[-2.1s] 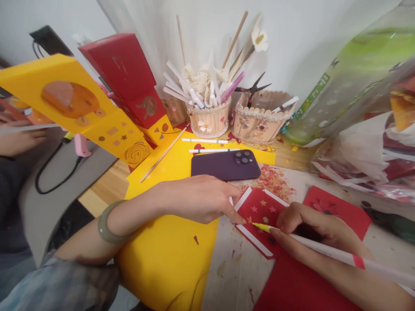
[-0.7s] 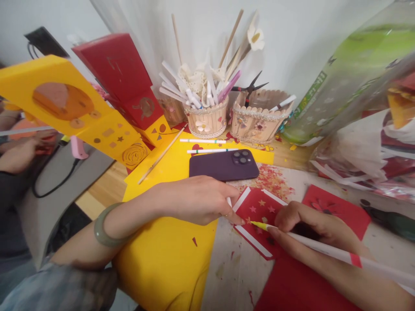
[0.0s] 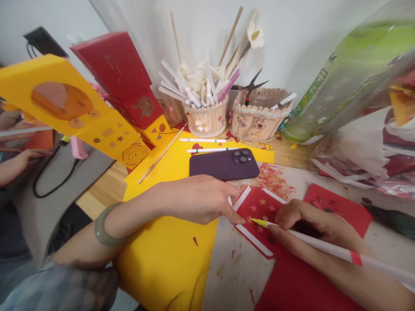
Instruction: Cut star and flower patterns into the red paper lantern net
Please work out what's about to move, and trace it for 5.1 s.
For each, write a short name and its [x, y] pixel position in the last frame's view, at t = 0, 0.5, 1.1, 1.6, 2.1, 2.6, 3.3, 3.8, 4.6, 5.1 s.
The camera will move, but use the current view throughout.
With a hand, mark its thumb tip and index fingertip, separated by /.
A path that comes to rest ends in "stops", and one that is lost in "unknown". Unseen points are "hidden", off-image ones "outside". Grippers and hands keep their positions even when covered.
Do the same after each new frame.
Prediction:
red paper lantern net: [298, 268] [299, 268] [298, 267] [298, 268] [297, 268] [307, 266] [336, 295] [349, 298] outside hidden
white marker with yellow tip and pink band: [326, 247] [328, 247] [327, 247] [326, 247] [326, 247] [349, 227] [337, 229] [323, 219] [342, 226] outside
left hand: [220, 207]/[243, 227] [221, 205]/[244, 225] [222, 207]/[243, 226] [220, 206]/[243, 227] [221, 207]/[242, 227] [221, 203]/[233, 230] [230, 187]/[239, 195] [235, 184]/[246, 193] [262, 206]/[256, 201] unknown
right hand: [269, 225]/[284, 238] [269, 224]/[281, 238] [272, 224]/[285, 239] [268, 225]/[282, 239] [269, 228]/[282, 239] [292, 204]/[311, 223] [299, 201]/[280, 194] [300, 206]/[279, 189] [324, 205]/[293, 188] outside/[368, 241]

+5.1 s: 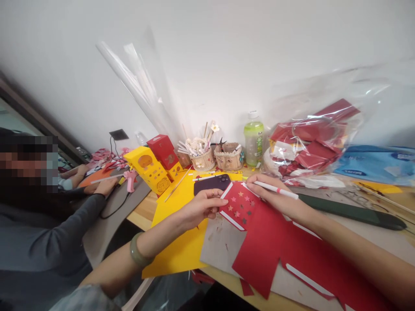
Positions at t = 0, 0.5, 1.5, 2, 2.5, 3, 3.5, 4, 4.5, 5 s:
red paper lantern net: [285, 240] [285, 239] [284, 240] [283, 242] [282, 240] [284, 244] [284, 246] [285, 245] [284, 246] [282, 229]
white marker with yellow tip and pink band: [274, 188] [275, 188] [271, 193] [269, 196] [268, 197] [265, 200] [264, 202] [263, 200] [263, 201] [274, 185]
left hand: [234, 202]/[222, 202] [234, 202]/[222, 203] [236, 202]/[230, 205] [239, 203]/[232, 204] [236, 205]/[235, 202] [238, 200]/[234, 202] [237, 195]/[237, 195] [234, 200]/[237, 202] [232, 206]/[230, 206] [238, 211]/[234, 199]
right hand: [248, 182]/[251, 192] [248, 182]/[252, 191] [245, 187]/[249, 195] [244, 188]/[247, 195] [245, 189]/[247, 196] [242, 191]/[245, 200] [241, 192]/[245, 201] [241, 193]/[243, 201] [240, 194]/[242, 201] [255, 176]/[253, 181]

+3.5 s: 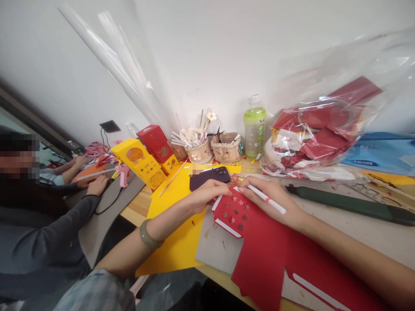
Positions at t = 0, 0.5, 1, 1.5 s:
red paper lantern net: [287, 246] [288, 246] [287, 248] [285, 229]
white marker with yellow tip and pink band: [265, 198] [264, 196] [264, 197] [276, 178]
left hand: [236, 189]/[235, 189] [232, 196]/[235, 198] [230, 202]/[228, 203] [236, 209]/[231, 194]
right hand: [240, 187]/[244, 197] [240, 188]/[242, 196] [239, 189]/[241, 196] [255, 169]/[254, 175]

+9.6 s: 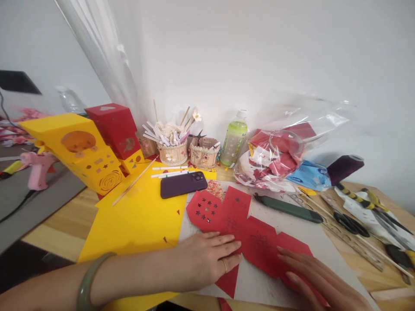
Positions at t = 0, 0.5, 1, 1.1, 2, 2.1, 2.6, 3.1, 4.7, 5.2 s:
red paper lantern net: [250, 235] [249, 239] [248, 246] [247, 245] [240, 234] [241, 234] [239, 233] [238, 233] [235, 223] [234, 219]
dark green utility knife: [289, 208] [289, 208] [289, 208] [289, 208] [346, 200] [401, 204] [336, 220] [313, 207] [324, 246] [315, 234]
left hand: [228, 269]/[239, 256] [226, 269]/[237, 259] [219, 257]/[229, 257] [219, 252]/[224, 252] [212, 230]/[217, 228] [213, 230]/[219, 224] [213, 230]/[217, 221] [199, 185]/[199, 177] [224, 241]/[226, 239] [226, 239]/[227, 238]

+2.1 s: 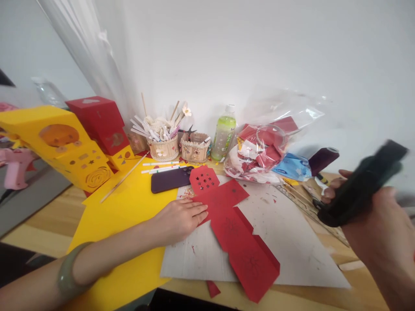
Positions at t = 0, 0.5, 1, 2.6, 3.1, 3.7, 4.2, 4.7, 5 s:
red paper lantern net: [230, 223] [228, 223] [227, 222] [225, 213] [224, 210] [226, 214] stops
dark green utility knife: [362, 186] [311, 204] [293, 194] [298, 225] [290, 215] [280, 201] [263, 193] [256, 190] [248, 199]
left hand: [203, 220]/[209, 215] [203, 220]/[207, 212] [190, 179]/[190, 171] [213, 230]/[215, 228] [214, 227]/[216, 226] [222, 246]/[227, 238] [226, 239]/[224, 225] [223, 230]/[222, 219] [223, 231]/[223, 219]
right hand: [367, 182]/[336, 179] [292, 199]/[289, 200] [279, 192]/[277, 194] [298, 203]/[297, 205] unknown

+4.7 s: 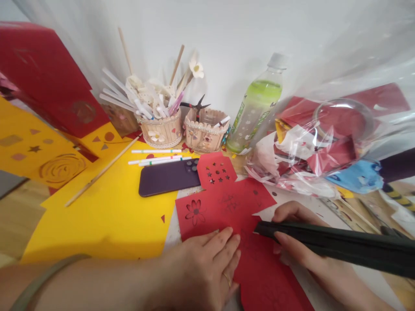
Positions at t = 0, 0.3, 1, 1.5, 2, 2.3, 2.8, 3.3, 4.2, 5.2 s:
dark green utility knife: [337, 244] [313, 257] [310, 251] [307, 251] [306, 254] [306, 254] [303, 259] [302, 261] [299, 261] [302, 264]
left hand: [244, 279]/[241, 252] [244, 280]/[242, 252] [243, 274]/[239, 249] [242, 273]/[239, 248] [241, 273]/[238, 249] [239, 271]/[238, 247] [242, 274]/[239, 247] stops
right hand: [270, 227]/[274, 224] [254, 238]/[262, 222] [262, 229]/[265, 227] [261, 227]/[256, 227] [261, 228]/[255, 227] [260, 228]/[256, 229] [260, 232]/[256, 233] [261, 232]/[257, 234] [262, 235]/[259, 238] [263, 236]/[260, 239]

